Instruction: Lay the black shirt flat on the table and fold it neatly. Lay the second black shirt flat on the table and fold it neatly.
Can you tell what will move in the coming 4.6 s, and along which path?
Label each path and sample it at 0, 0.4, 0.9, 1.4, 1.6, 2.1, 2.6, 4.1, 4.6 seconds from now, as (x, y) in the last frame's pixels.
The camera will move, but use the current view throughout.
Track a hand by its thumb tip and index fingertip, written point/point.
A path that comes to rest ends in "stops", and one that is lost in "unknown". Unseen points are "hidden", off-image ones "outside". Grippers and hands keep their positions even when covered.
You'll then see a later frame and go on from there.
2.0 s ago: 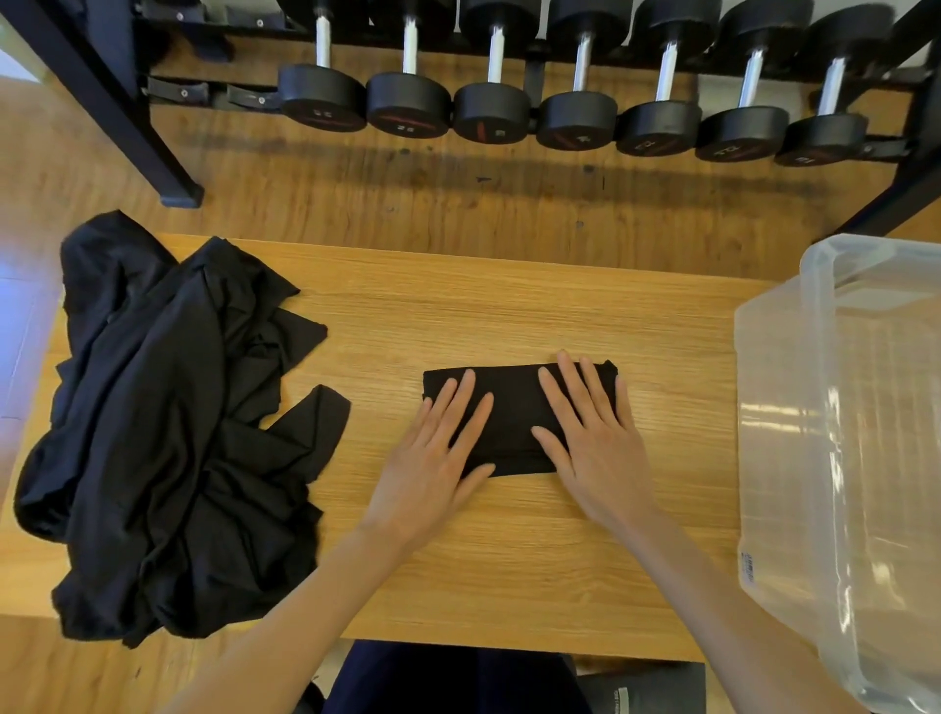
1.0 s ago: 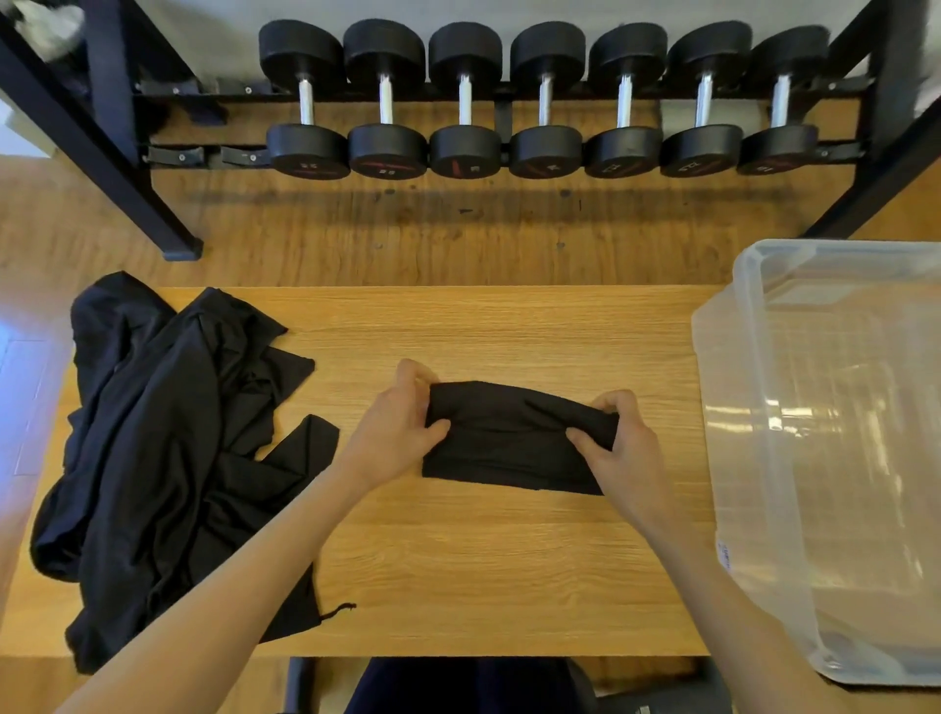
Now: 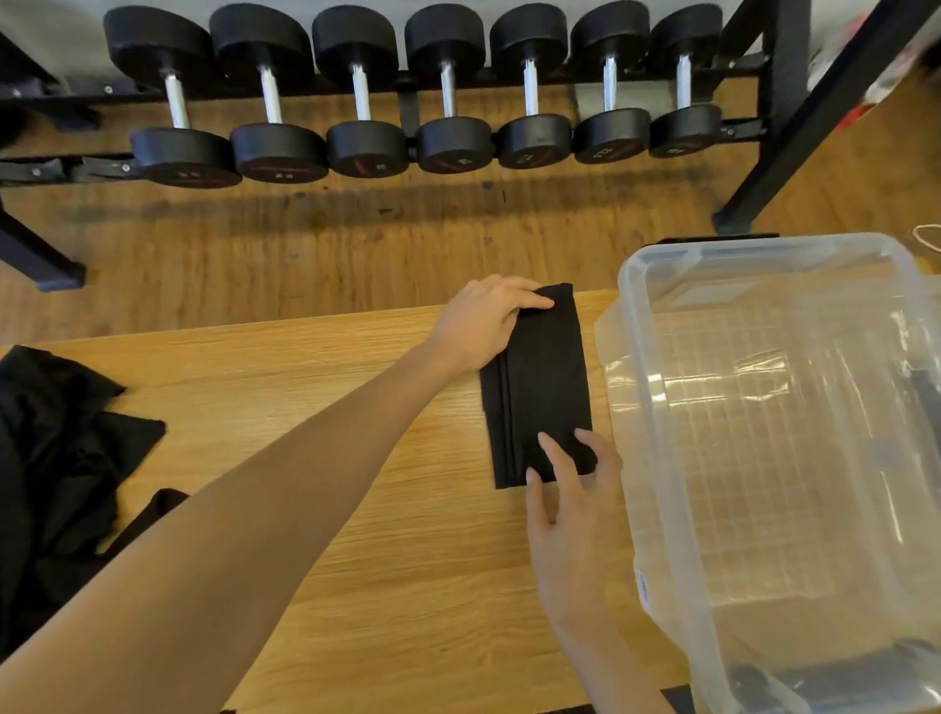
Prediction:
black shirt: (41, 478) (41, 478) (41, 478) (41, 478) (41, 478) (26, 552) (67, 554) (28, 592) (104, 544)
left hand: (511, 302)/(548, 294) (507, 326)/(536, 301) (313, 374)/(339, 356) outside outside outside outside outside outside
right hand: (531, 472)/(545, 433) (533, 451)/(541, 417) (372, 428)/(374, 397) (54, 510)/(52, 491) outside outside (48, 469)/(37, 498) outside outside

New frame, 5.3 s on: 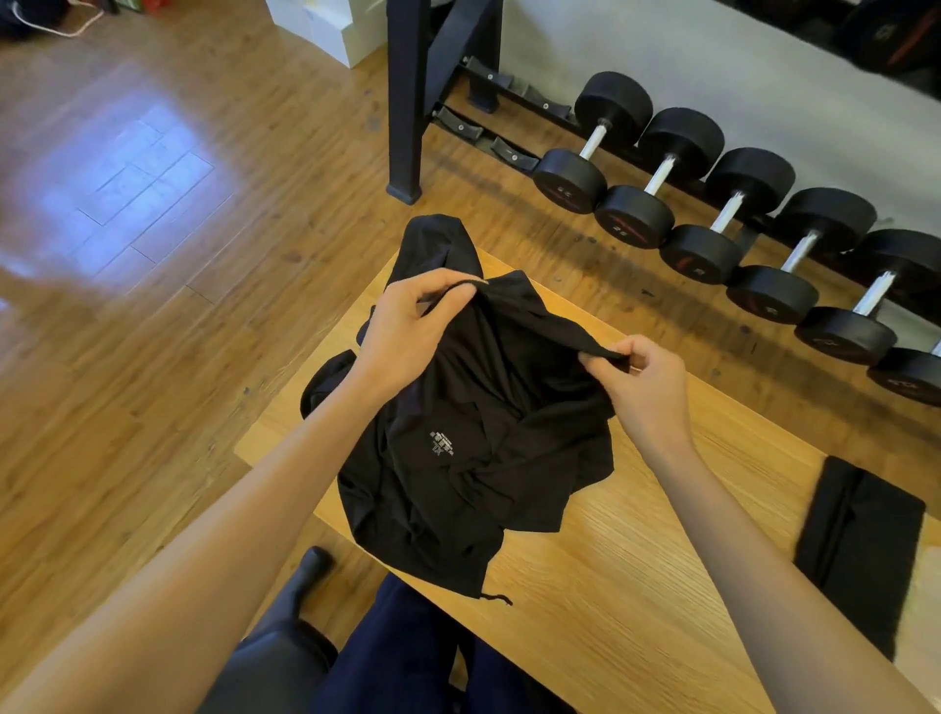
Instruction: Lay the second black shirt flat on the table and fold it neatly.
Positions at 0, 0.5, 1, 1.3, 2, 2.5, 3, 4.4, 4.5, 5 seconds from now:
black shirt: (493, 405) (496, 397) (489, 365) (477, 380) (487, 403) (447, 394) (432, 399) (455, 422) (461, 418) (541, 415)
left hand: (468, 288)/(485, 284) (397, 299)/(412, 299) (368, 248)/(350, 295) (353, 289)/(364, 316) (488, 303)/(506, 304) (348, 275)/(373, 293) (361, 424)/(395, 437) (512, 351)/(501, 346) (535, 352)/(524, 343) (523, 311)/(547, 325)
right hand: (586, 354)/(593, 369) (628, 321)/(618, 315) (623, 281)/(612, 289) (587, 304)/(579, 307) (563, 380)/(566, 368) (586, 372)/(579, 377) (492, 339)/(510, 324) (504, 422)/(504, 413) (515, 426)/(512, 414) (692, 408)/(691, 387)

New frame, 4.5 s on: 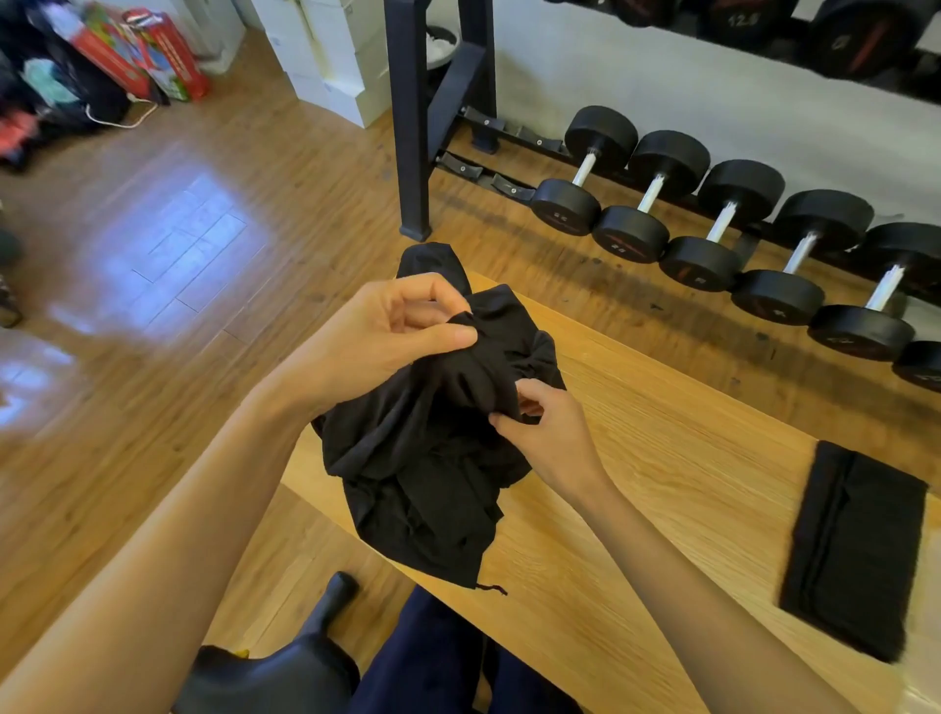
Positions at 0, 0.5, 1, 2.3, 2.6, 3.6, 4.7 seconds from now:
black shirt: (434, 405) (481, 385) (435, 409) (423, 400) (429, 395) (449, 379) (652, 327)
left hand: (473, 331)/(469, 328) (436, 287)/(452, 294) (346, 348)/(357, 345) (320, 331)/(328, 319) (331, 341)/(336, 334) (347, 359)/(348, 338) (610, 193)/(621, 194)
right hand: (489, 414)/(484, 403) (625, 376)/(615, 355) (510, 408)/(505, 403) (532, 407)/(527, 399) (534, 380)/(531, 380) (596, 353)/(584, 357) (932, 318)/(927, 306)

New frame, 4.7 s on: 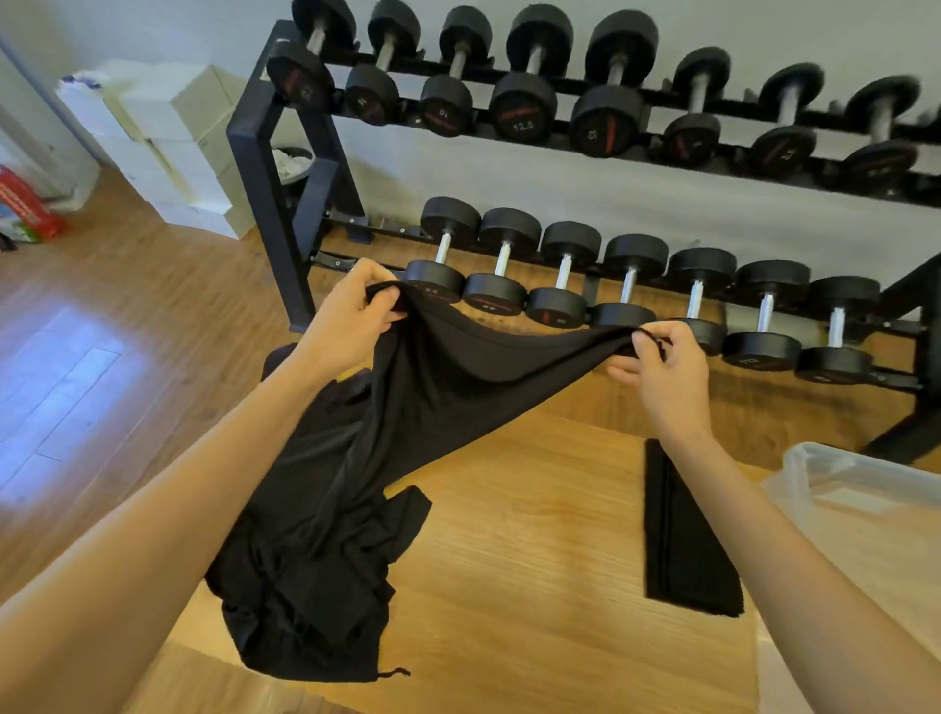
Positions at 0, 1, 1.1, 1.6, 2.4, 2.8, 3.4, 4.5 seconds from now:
black shirt: (456, 383) (550, 233) (552, 227) (528, 288) (478, 470) (451, 511) (434, 635) (486, 536)
left hand: (393, 286)/(400, 286) (438, 76)/(447, 72) (433, 83)/(440, 79) (371, 217)/(382, 206) (290, 460)/(312, 459) (252, 523)/(272, 524) (204, 656)/(216, 674) (328, 417)/(330, 432)
right hand: (641, 334)/(639, 325) (764, 156)/(762, 140) (766, 164)/(763, 150) (746, 293)/(747, 284) (640, 558)/(642, 525) (633, 631)/(624, 604) outside (654, 503)/(653, 510)

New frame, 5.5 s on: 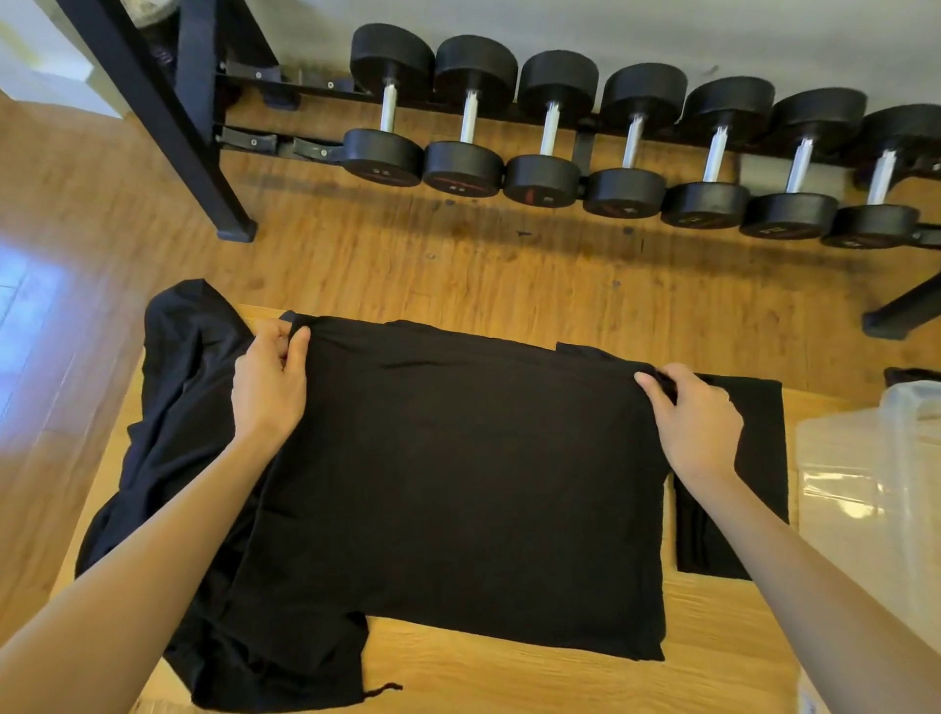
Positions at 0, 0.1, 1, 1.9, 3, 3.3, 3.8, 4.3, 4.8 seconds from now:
black shirt: (470, 486) (471, 487) (469, 501) (464, 560) (479, 570) (481, 568) (474, 570) (483, 544) (484, 541)
left hand: (303, 326)/(302, 340) (306, 331)/(303, 340) (267, 572)/(230, 510) (231, 644)/(237, 656) (333, 418)/(324, 381) (326, 429)/(313, 396) (311, 414)/(311, 411) (325, 388)/(318, 372) (398, 566)/(400, 505)
right hand: (646, 373)/(660, 375) (642, 375)/(661, 374) (663, 610)/(681, 597) (666, 680)/(674, 684) (655, 449)/(660, 422) (656, 446)/(666, 436) (661, 458)/(678, 448) (666, 427)/(681, 411) (569, 542)/(595, 489)

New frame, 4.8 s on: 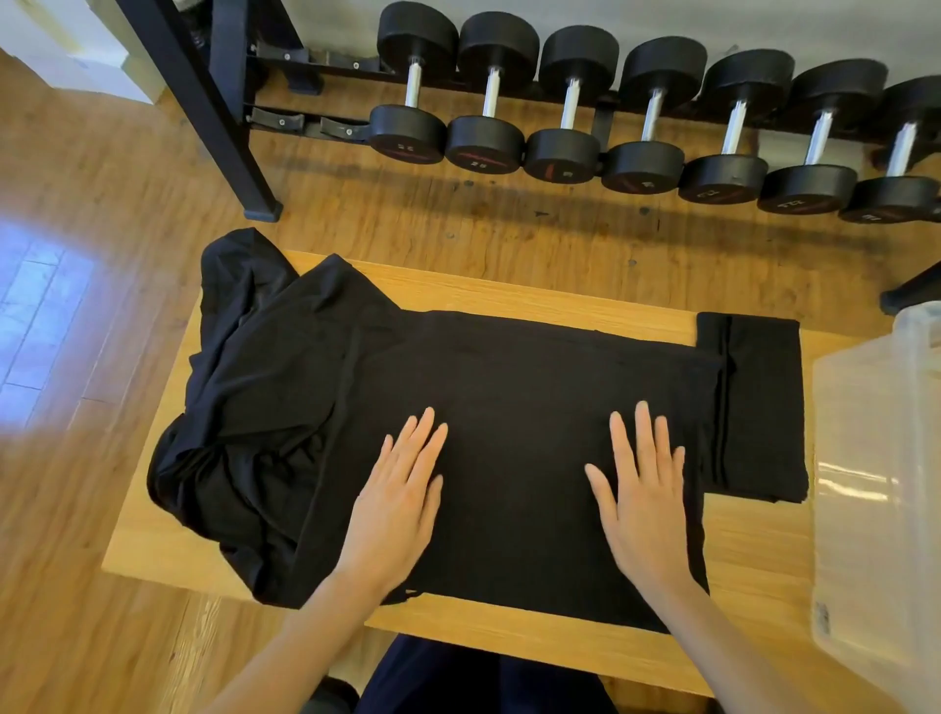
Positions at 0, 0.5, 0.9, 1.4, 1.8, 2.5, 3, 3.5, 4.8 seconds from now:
black shirt: (515, 464) (515, 464) (515, 464) (513, 465) (514, 459) (519, 437) (528, 429) (562, 384) (555, 387)
left hand: (438, 479)/(440, 426) (419, 531)/(415, 478) (336, 594)/(343, 559) (312, 577)/(322, 556) (314, 547)/(324, 533) (341, 507)/(330, 487) (321, 430)/(333, 455) (462, 344)/(469, 359) (528, 341)/(552, 330)
right hand: (596, 463)/(620, 417) (616, 526)/(646, 477) (660, 635)/(658, 601) (680, 631)/(669, 597) (695, 599)/(687, 582) (694, 514)/(695, 505) (719, 478)/(706, 470) (705, 373)/(691, 355) (600, 422)/(599, 397)

